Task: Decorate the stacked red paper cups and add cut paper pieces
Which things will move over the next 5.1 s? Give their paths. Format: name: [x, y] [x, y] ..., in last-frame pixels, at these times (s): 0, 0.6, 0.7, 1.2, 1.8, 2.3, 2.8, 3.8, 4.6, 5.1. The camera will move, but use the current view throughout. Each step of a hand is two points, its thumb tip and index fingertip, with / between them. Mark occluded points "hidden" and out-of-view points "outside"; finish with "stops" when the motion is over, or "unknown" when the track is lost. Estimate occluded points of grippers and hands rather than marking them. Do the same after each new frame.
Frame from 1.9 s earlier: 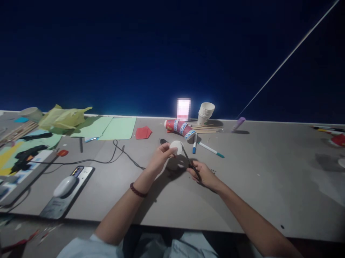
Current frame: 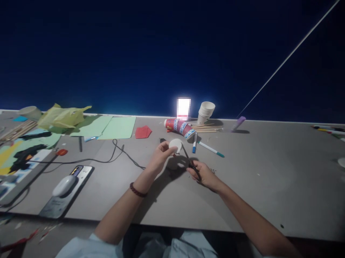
black-handled scissors: [190, 162] [188, 164] [188, 164] [188, 168] [189, 169] [188, 170] [189, 172] [188, 171] [188, 169] [189, 165]
white paper disc: [175, 146] [172, 144] [172, 144] [169, 148] [170, 147] [169, 151] [169, 153] [169, 151] [173, 149] [175, 147]
left hand: [178, 147]/[173, 149] [170, 141]/[171, 142] [170, 140]/[171, 142] [170, 143]/[169, 148] [170, 142]/[171, 145] [171, 146]/[168, 151] [172, 148]/[169, 153] [172, 146]/[171, 151] [173, 145]/[173, 149] [174, 144]/[174, 146]
right hand: [184, 170]/[187, 169] [183, 172]/[192, 173] [183, 173]/[193, 174] [183, 176]/[196, 174] [183, 177]/[196, 174] [182, 180]/[196, 176] [183, 181]/[196, 177] [182, 181]/[195, 177] [183, 176]/[195, 175] [183, 173]/[195, 174]

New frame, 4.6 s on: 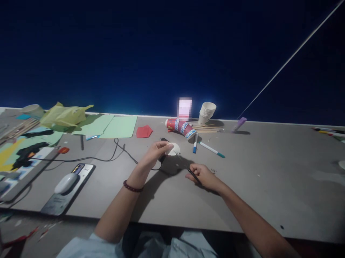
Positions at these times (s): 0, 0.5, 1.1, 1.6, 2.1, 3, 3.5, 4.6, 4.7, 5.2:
white paper disc: [174, 149] [176, 147] [177, 147] [177, 147] [175, 148] [172, 148] [174, 150] [177, 148] [178, 148] [181, 148]

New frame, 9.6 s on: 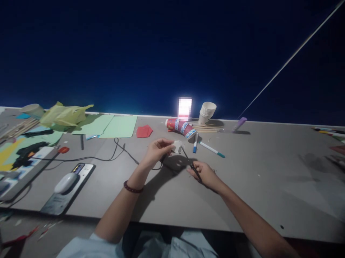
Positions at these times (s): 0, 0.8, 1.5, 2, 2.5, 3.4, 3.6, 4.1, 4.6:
left hand: [176, 146]/[173, 143] [176, 146]/[175, 143] [178, 143]/[173, 142] [177, 145]/[174, 142] [176, 141]/[171, 140] [180, 147]/[177, 152] [180, 147]/[177, 152] [181, 150]/[178, 154] [180, 145]/[178, 148]

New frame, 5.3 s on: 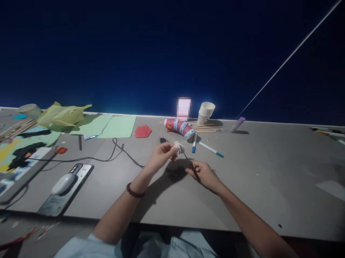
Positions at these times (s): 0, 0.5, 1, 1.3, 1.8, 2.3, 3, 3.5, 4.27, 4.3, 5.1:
black-handled scissors: [190, 164] [190, 164] [190, 162] [190, 161] [190, 161] [190, 163] [199, 157] [199, 157] [199, 158] [199, 158] [202, 155]
white paper disc: [178, 147] [179, 144] [182, 145] [182, 145] [183, 145] [183, 145] [187, 147] stops
small white paper cutout: hidden hidden hidden hidden [183, 149] [183, 150] [184, 154] [191, 160] stops
left hand: [180, 147]/[177, 152] [180, 147]/[179, 151] [185, 152]/[182, 156] [186, 153]/[183, 156] [185, 152]/[182, 155] [186, 152]/[182, 156] [188, 156]/[187, 156] [187, 163]/[191, 162] [189, 165]/[192, 164] [188, 165]/[192, 163] [190, 157]/[189, 161]
right hand: [183, 171]/[195, 172] [183, 172]/[190, 172] [183, 170]/[191, 171] [184, 169]/[191, 171] [183, 170]/[192, 172] [183, 170]/[192, 174] [190, 161]/[197, 166] [190, 160]/[192, 161] [193, 162]/[193, 162] [193, 161]/[193, 162] [192, 160]/[196, 162]

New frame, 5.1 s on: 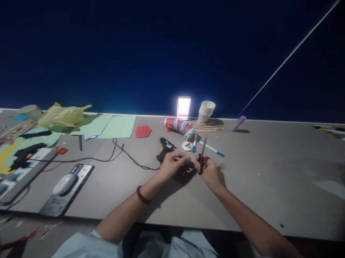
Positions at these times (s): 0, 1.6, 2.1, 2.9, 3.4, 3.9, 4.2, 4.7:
black-handled scissors: [202, 155] [199, 156] [198, 156] [197, 157] [205, 151] [221, 142] [224, 141] [221, 139]
small white paper cutout: [190, 159] [187, 160] [189, 160] [188, 163] [185, 164] [187, 171] [187, 171] [190, 165]
left hand: [190, 156]/[189, 160] [183, 147]/[184, 159] [188, 155]/[184, 160] [187, 156]/[186, 159] [188, 158]/[187, 160] [188, 156]/[191, 154] [180, 148]/[185, 148] [196, 185]/[197, 182]

